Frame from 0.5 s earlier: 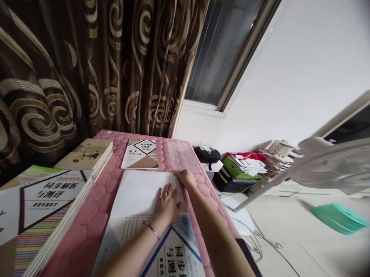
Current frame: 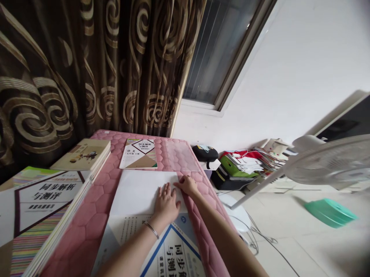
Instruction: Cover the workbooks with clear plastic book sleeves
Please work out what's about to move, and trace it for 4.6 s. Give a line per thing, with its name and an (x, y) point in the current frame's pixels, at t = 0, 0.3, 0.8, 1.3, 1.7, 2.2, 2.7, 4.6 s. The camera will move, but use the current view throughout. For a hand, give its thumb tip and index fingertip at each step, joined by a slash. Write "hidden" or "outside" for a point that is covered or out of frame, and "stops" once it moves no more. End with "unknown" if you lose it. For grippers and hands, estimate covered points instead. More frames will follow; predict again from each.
open blue and white math workbook: (148, 217) (148, 217) (150, 215) (147, 215) (150, 214) (146, 214) (147, 213) (145, 226)
left hand: (180, 202)/(175, 188) (176, 198)/(173, 186) (141, 184)/(146, 175) (134, 180)/(134, 171) (143, 183)/(146, 174) (138, 181)/(138, 172) (133, 181)/(133, 172) (101, 202)/(99, 202)
right hand: (175, 182)/(180, 182) (174, 173)/(178, 175) (145, 179)/(144, 172) (166, 180)/(172, 173) (157, 179)/(158, 173) (162, 179)/(167, 173) (167, 206)/(166, 195) (193, 189)/(196, 189)

